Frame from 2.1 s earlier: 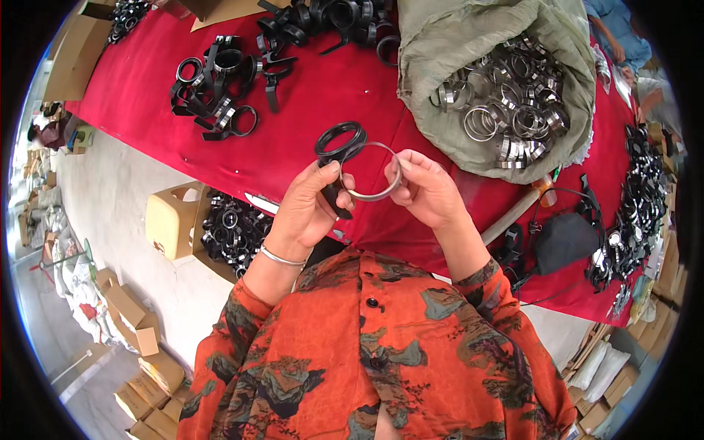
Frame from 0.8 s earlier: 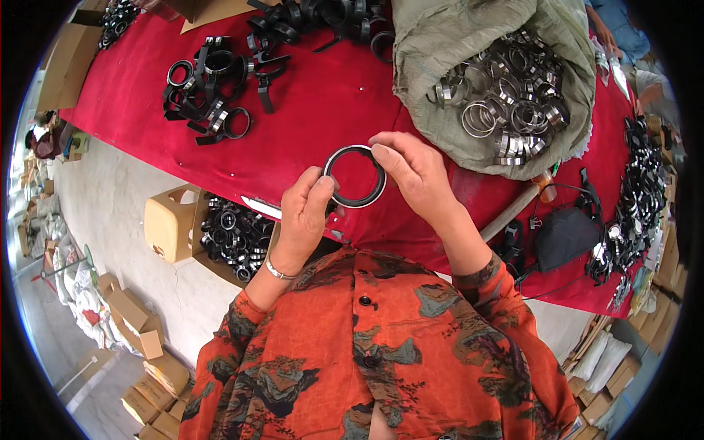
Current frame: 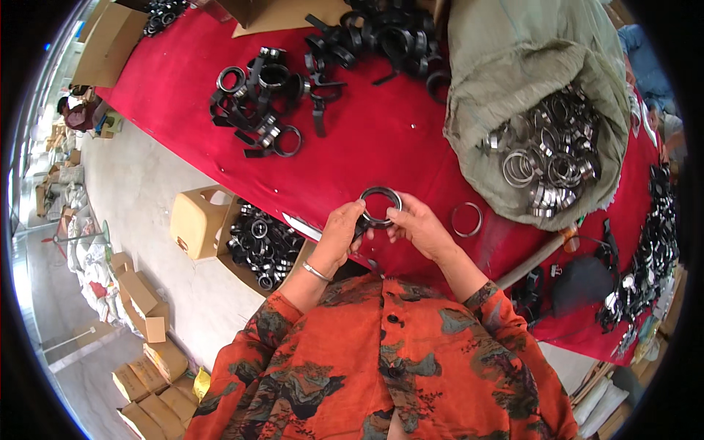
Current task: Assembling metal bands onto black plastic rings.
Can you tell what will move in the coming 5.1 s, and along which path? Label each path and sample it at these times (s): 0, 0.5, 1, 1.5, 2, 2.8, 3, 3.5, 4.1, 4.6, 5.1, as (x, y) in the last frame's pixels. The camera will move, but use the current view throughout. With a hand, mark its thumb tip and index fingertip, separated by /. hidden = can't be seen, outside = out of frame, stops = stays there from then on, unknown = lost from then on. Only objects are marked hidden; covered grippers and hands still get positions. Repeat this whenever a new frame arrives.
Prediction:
black plastic ring with handle: (322, 99) (322, 99) (341, 159) (378, 181) (401, 200) (395, 184) (412, 200) (405, 201) (402, 227) (365, 199) hidden
silver metal band: (466, 219) (466, 219) (466, 219) (464, 219) (431, 213) (435, 197) (423, 198) (407, 200) (403, 226) (366, 198) hidden
left hand: (358, 195)/(367, 211) (248, 119)/(252, 118) (339, 170)/(346, 173) (376, 195)/(382, 196) (396, 201)/(403, 203) (390, 217)/(393, 203) (398, 234)/(405, 214) (397, 216)/(391, 223) (378, 217)/(378, 236) (342, 189)/(354, 206) (281, 127)/(289, 127)
right hand: (391, 209)/(385, 194) (339, 152)/(344, 142) (338, 194)/(336, 194) (473, 240)/(476, 228) (447, 226)/(441, 223) (434, 227)/(436, 221) (423, 227)/(423, 219) (413, 234)/(409, 227) (421, 198)/(414, 207) (378, 198)/(375, 179) (389, 78)/(391, 83)

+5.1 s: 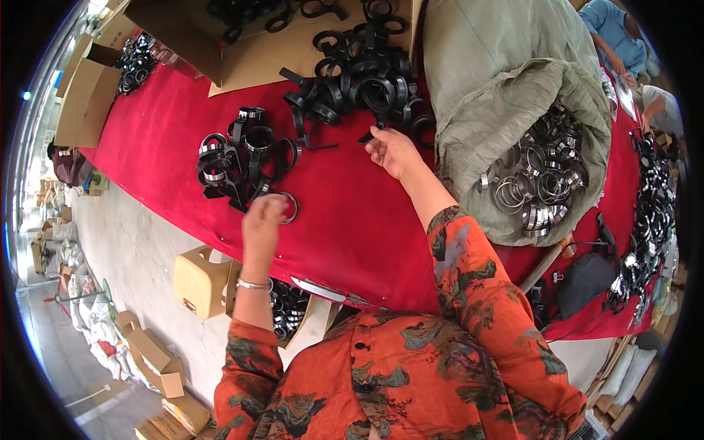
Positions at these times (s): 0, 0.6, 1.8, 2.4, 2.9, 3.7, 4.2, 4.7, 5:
black plastic ring with handle: (377, 101) (394, 222) (436, 267) (429, 267) (431, 270) (430, 282) (355, 251) hidden hidden
silver metal band: hidden hidden (437, 275) (430, 254) (418, 253) (419, 269) (356, 244) hidden hidden
black plastic ring with handle: hidden hidden hidden hidden hidden hidden (299, 125) (299, 125) (344, 181)
left hand: (276, 200)/(282, 197) (398, 235)/(396, 242) (407, 265)/(416, 265) (413, 280)/(413, 262) (409, 271)/(407, 272) (396, 269)/(401, 286) (333, 243)/(345, 260) (157, 337)/(175, 339) outside
right hand: (373, 129)/(374, 132) (402, 256)/(404, 237) (463, 255)/(454, 262) (438, 279)/(437, 272) (424, 284)/(425, 280) (426, 241)/(422, 252) (367, 248)/(360, 235) (314, 167)/(316, 144) (367, 204)/(373, 197)

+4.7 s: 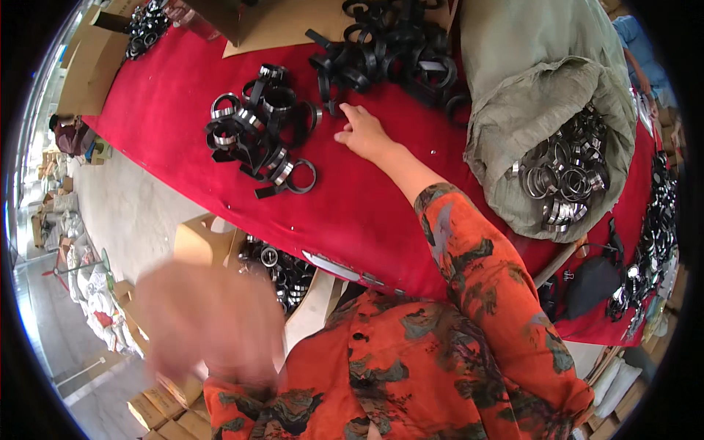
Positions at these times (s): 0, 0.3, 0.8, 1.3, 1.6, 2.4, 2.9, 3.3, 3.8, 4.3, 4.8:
black plastic ring with handle: (326, 87) (372, 150) (455, 228) (455, 228) (455, 228) (455, 228) (422, 205) (427, 220) (468, 238) (474, 253) (468, 267)
silver metal band: hidden hidden hidden (519, 187) (488, 249) (452, 255) (507, 229) (499, 239) (488, 243) (476, 251) (469, 266)
right hand: (335, 134)/(339, 111) (390, 178)/(397, 171) (498, 203)/(504, 191) (525, 198)/(519, 188) (503, 249)/(488, 241) (463, 288)/(466, 287) (501, 248)/(506, 246) (496, 256)/(500, 257) (484, 269)/(488, 266) (475, 279)/(477, 276) (494, 240)/(479, 244)

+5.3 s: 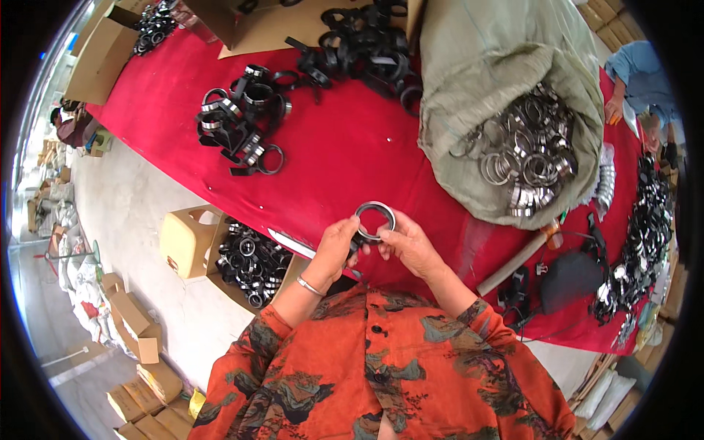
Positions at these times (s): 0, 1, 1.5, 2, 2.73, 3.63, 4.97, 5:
black plastic ring with handle: (287, 80) (307, 94) (393, 168) (388, 203) (428, 179) (411, 178) (403, 200) (402, 201)
silver metal band: hidden hidden hidden (485, 178) (419, 214) (421, 180) (403, 197) (402, 197)
left hand: (353, 215)/(363, 230) (293, 162)/(304, 164) (362, 178)/(384, 185) (368, 214)/(381, 211) (408, 220)/(399, 191) (387, 208)/(390, 195) (386, 218)/(384, 217) (386, 218)/(384, 217)
right hand: (383, 230)/(377, 211) (329, 128)/(327, 132) (410, 208)/(403, 209) (474, 191)/(477, 190) (453, 210)/(442, 207) (420, 208)/(427, 204) (400, 225)/(403, 223) (399, 226)/(402, 223)

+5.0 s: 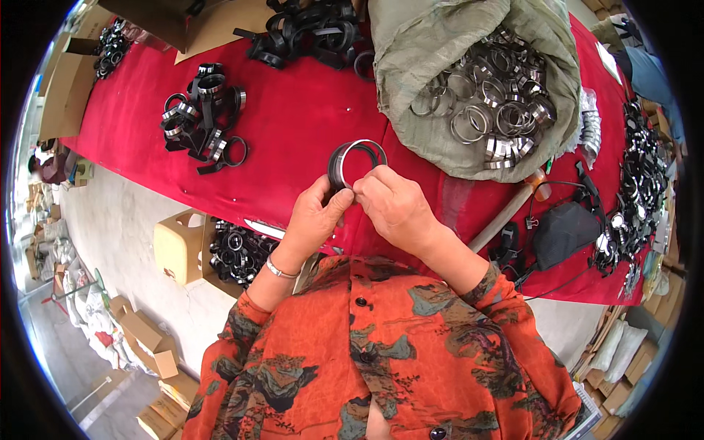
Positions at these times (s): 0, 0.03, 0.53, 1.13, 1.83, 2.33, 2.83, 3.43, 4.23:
black plastic ring with handle: (353, 168) (352, 169) (349, 174) (348, 175) (347, 184) (314, 176) (273, 146) hidden hidden
silver metal band: (362, 165) (361, 165) (352, 171) (350, 174) (348, 182) (315, 174) (273, 143) hidden hidden
black plastic ring with handle: hidden hidden hidden hidden hidden hidden hidden (330, 98) (389, 203)
black plastic ring with handle: hidden hidden hidden hidden hidden hidden hidden (325, 80) (382, 185)
left hand: (348, 190)/(349, 189) (349, 190)/(349, 189) (342, 194)/(344, 199) (338, 194)/(343, 197) (324, 188)/(336, 199) (311, 189)/(321, 195) (260, 150)/(268, 160) (266, 147)/(271, 143) (358, 172)/(363, 156)
right hand: (363, 195)/(366, 192) (363, 196)/(365, 193) (357, 203)/(356, 200) (353, 206)/(354, 203) (367, 164)/(359, 162) (328, 187)/(326, 161) (307, 138)/(305, 135) (341, 106)/(337, 98) (417, 190)/(415, 182)

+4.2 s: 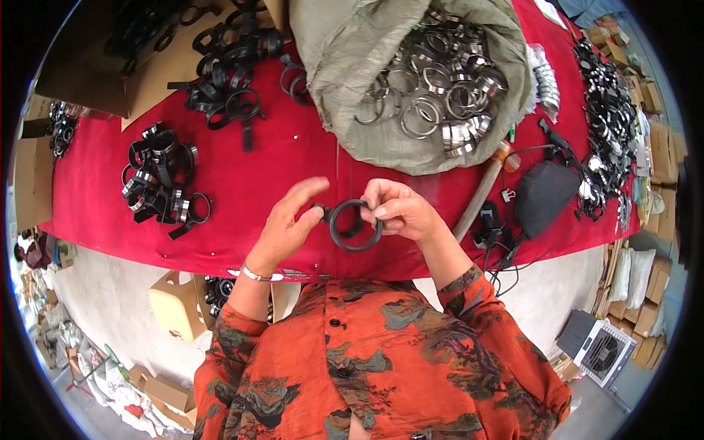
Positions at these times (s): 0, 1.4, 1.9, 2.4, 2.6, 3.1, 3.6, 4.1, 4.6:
black plastic ring with handle: (355, 225) (315, 193) (319, 198) (341, 227) (306, 215) (320, 214) (318, 222) (325, 238) (306, 228)
silver metal band: hidden (358, 215) (346, 237) (340, 283) (335, 270) (323, 213) (320, 219) (326, 237) (305, 226)
left hand: (317, 203)/(318, 184) (324, 222)/(324, 207) (306, 222)/(317, 213) (322, 257)/(333, 243) (310, 245)/(312, 228) (331, 246)/(321, 234) (320, 243)/(317, 243) (303, 248)/(315, 256) (305, 246)/(301, 248)
right hand: (380, 206)/(376, 198) (383, 194)/(376, 200) (388, 207)/(372, 201) (371, 272)/(355, 269) (370, 275)/(362, 269) (339, 238)/(332, 230) (335, 248)/(328, 242) (333, 208)/(328, 204) (326, 234)/(311, 204)

